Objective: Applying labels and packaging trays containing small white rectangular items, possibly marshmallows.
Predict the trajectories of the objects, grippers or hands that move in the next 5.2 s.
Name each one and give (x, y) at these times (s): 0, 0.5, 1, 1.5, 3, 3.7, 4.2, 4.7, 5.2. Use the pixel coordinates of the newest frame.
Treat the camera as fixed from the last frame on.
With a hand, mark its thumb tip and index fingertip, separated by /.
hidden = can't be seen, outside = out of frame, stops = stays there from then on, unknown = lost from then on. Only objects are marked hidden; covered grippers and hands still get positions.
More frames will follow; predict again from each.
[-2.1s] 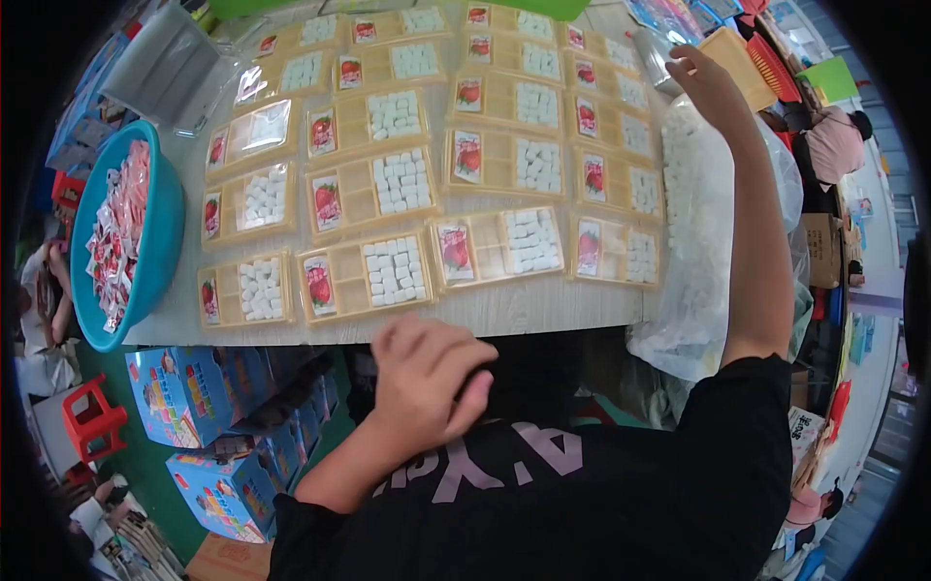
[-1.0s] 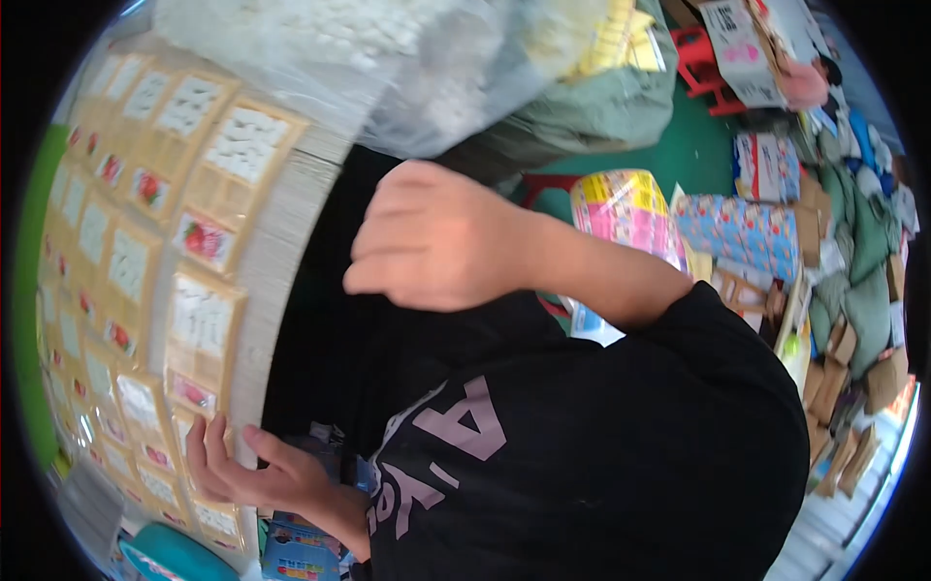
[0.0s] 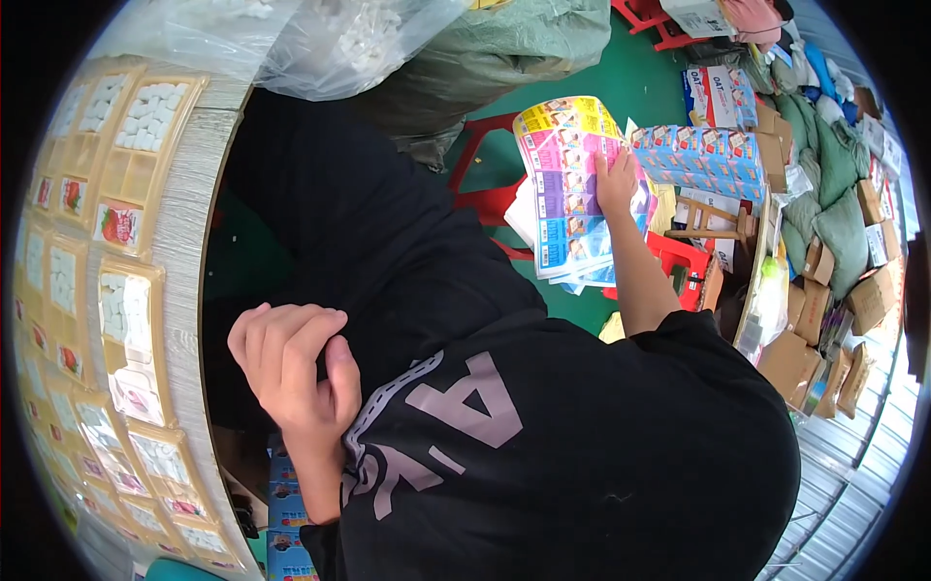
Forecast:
multicolored label sheet: (576, 186) (572, 191) (571, 185) (571, 190) (559, 187) (557, 190) (566, 181) (573, 160) (580, 137)
left hand: (330, 333)/(333, 315) (467, 280)/(462, 260) (519, 148)/(495, 122) (525, 153)/(515, 149) (548, 135)/(534, 123) (527, 160)/(538, 130) (531, 140)/(537, 113) (519, 114)/(520, 81) (481, 123)/(478, 90)
right hand: (595, 154)/(624, 147) (595, 169)/(618, 155) (582, 186)/(603, 164) (584, 195)/(603, 170) (551, 185)/(581, 149) (614, 226)/(623, 233) (644, 202)/(649, 197) (654, 183)/(655, 163) (670, 173)/(680, 144)

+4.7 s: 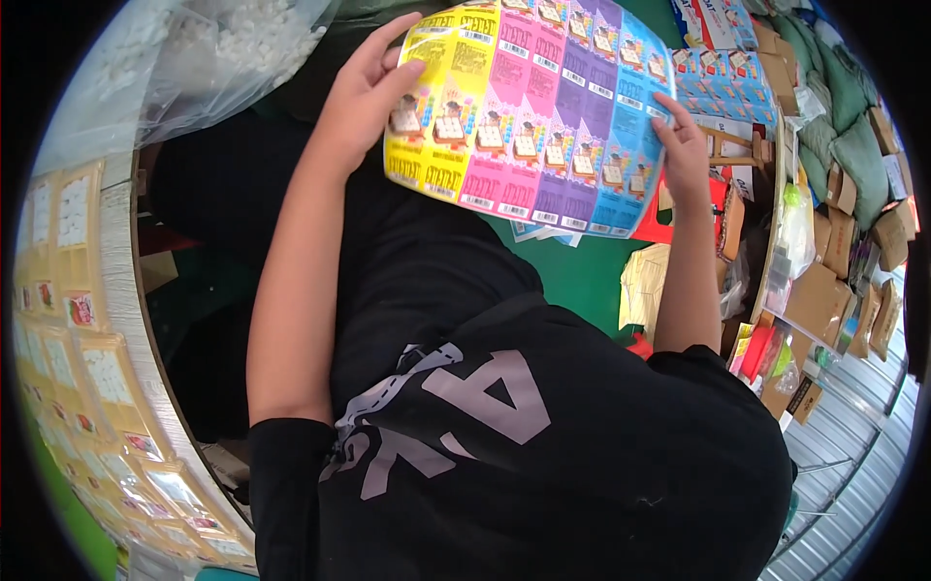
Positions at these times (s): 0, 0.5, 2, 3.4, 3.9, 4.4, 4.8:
multicolored label sheet: (531, 109) (530, 77) hidden outside outside outside (285, 518)
left hand: (427, 67)/(424, 24) (388, 94)/(379, 51) unknown
right hand: (653, 121)/(651, 94) (673, 108)/(681, 66) unknown

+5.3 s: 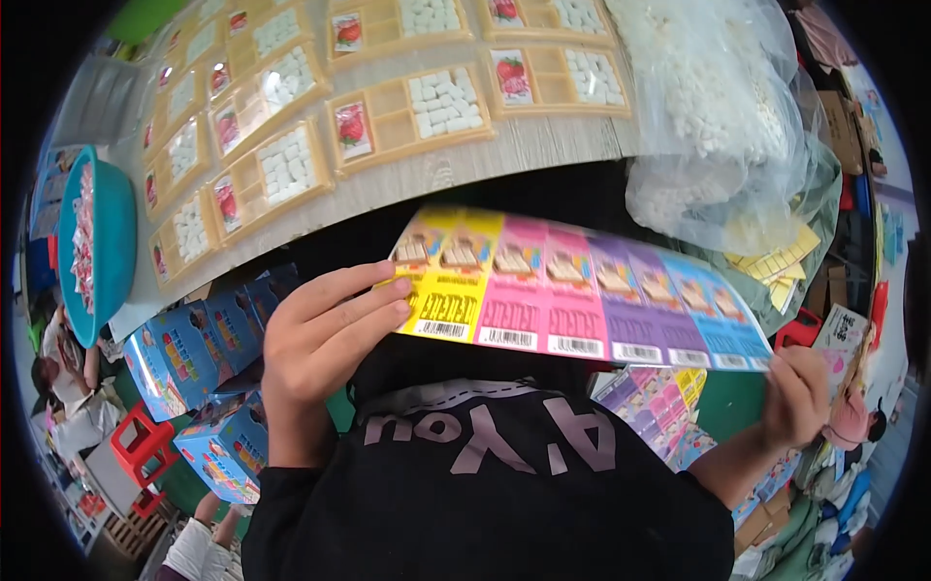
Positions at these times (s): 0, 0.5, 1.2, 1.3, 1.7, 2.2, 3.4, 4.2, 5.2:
multicolored label sheet: (582, 283) (510, 232) (535, 194) (536, 194) (535, 197) (535, 198) (537, 205) (540, 215) (543, 206)
blue label strip: hidden (607, 251) (614, 221) (613, 221) (607, 222) (607, 224) (667, 263) (722, 263) (448, 231)
left hand: (397, 317)/(405, 298) (375, 278)/(390, 257) (551, 276)/(571, 215) (550, 273)/(571, 212) (541, 266)/(559, 204) (544, 268)/(564, 205) (535, 267)/(555, 208) (557, 280)/(582, 238) (477, 252)/(515, 212)
right hand: (763, 367)/(777, 356) (604, 324)/(601, 314) (573, 291)/(582, 260) (573, 288)/(582, 257) (573, 284)/(578, 265) (581, 283)/(587, 275) (701, 305)/(706, 303) (735, 382)/(748, 364) (591, 148)/(581, 106)

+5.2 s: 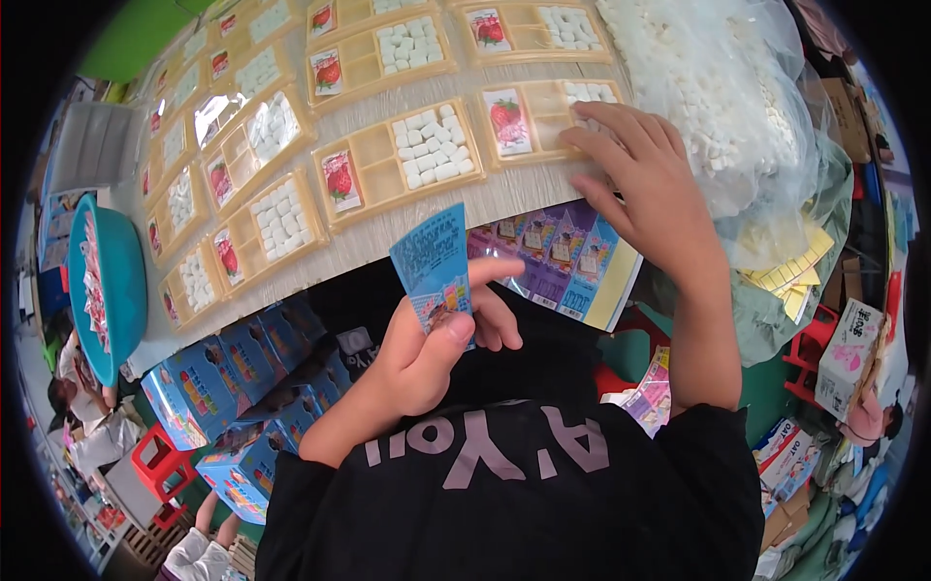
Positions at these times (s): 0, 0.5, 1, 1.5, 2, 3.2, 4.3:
blue label strip: (441, 290) (474, 277) (558, 242) (640, 196) (638, 196) (556, 158) (555, 159)
yellow candy tray with strawberry packet: (550, 119) (558, 146) stops
left hand: (469, 314)/(510, 261) (477, 287)/(511, 281) (547, 266)/(565, 258) (456, 210)/(441, 175) (486, 214)/(472, 186) (553, 249)/(543, 251) (549, 249)/(539, 252)
right hand: (589, 179)/(576, 136) (590, 214)/(580, 168) (579, 236)/(580, 196) (687, 197)/(668, 153) (697, 194)/(681, 150) (603, 93)/(609, 100) (561, 92)/(578, 96)

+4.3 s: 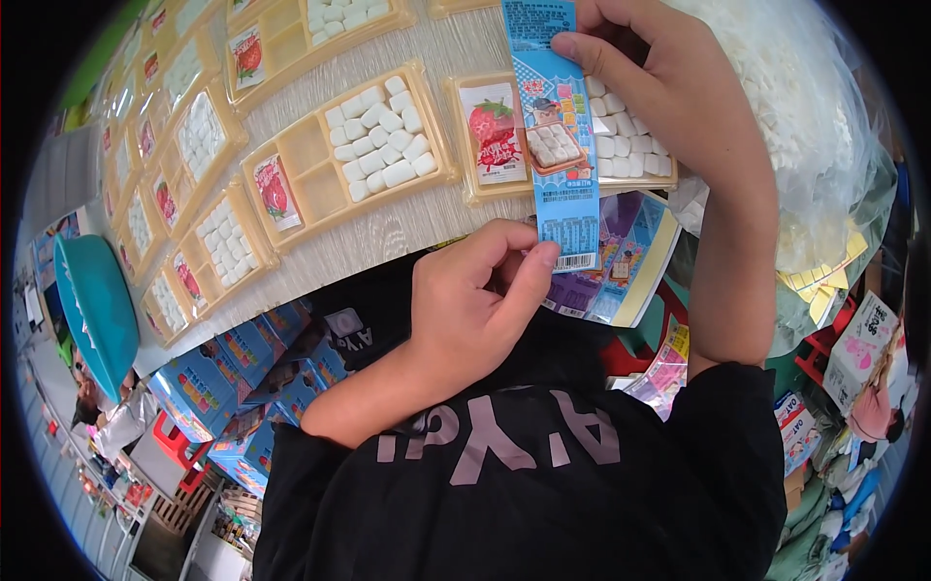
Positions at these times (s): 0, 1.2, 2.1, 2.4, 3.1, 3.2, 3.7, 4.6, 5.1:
blue label strip: (557, 137) (562, 252) (574, 351) (565, 377) (530, 362) (505, 346) (486, 311) (476, 293) (468, 299)
yellow candy tray with strawberry packet: (564, 134) (559, 259) (566, 376) (555, 393) (551, 370) (529, 356) (514, 320) (507, 309) (503, 316)
left hand: (546, 251)/(534, 252) (550, 262)/(556, 233) (542, 362)/(550, 326) (527, 399)/(528, 361) (510, 370)/(480, 326) (494, 359)/(456, 309) (462, 293)/(458, 243) (458, 285)/(447, 223) (458, 296)/(437, 210)
right hand: (566, 44)/(591, 49) (569, 208)/(586, 154) (606, 309)/(614, 277) (550, 342)/(565, 336) (516, 354)/(524, 360) (500, 340)/(507, 348) (495, 290)/(500, 310) (482, 306)/(466, 286) (490, 296)/(460, 277)

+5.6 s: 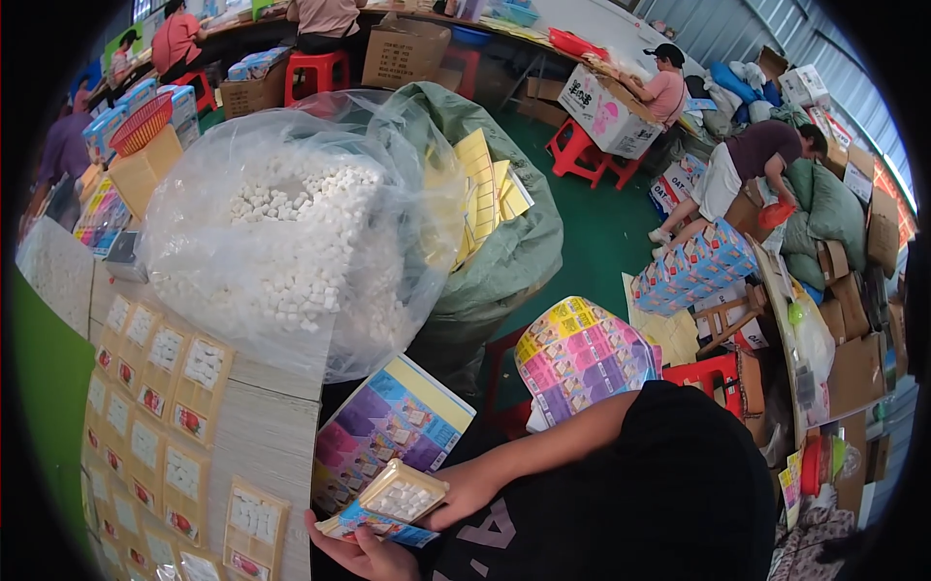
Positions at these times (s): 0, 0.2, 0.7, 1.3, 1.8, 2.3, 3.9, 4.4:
blue label strip: (375, 523) (376, 522) (376, 523) (393, 512) (423, 499) (352, 524) hidden hidden
yellow candy tray with strawberry packet: (384, 505) (382, 501) (399, 506) (412, 499) (431, 492) (352, 518) hidden hidden
left hand: (358, 526)/(313, 511) (355, 523)/(305, 512) (365, 524)/(320, 506) (390, 511)/(347, 494) (413, 506)/(371, 485) (365, 553)/(303, 537) (390, 437)/(364, 409) (388, 438)/(363, 410)
right hand: (431, 531)/(412, 520) (446, 548)/(428, 529) (416, 521)/(389, 505) (423, 501)/(405, 492) (409, 452)/(406, 441) (435, 525)/(374, 505) (434, 451)/(418, 441) (429, 456)/(422, 451)

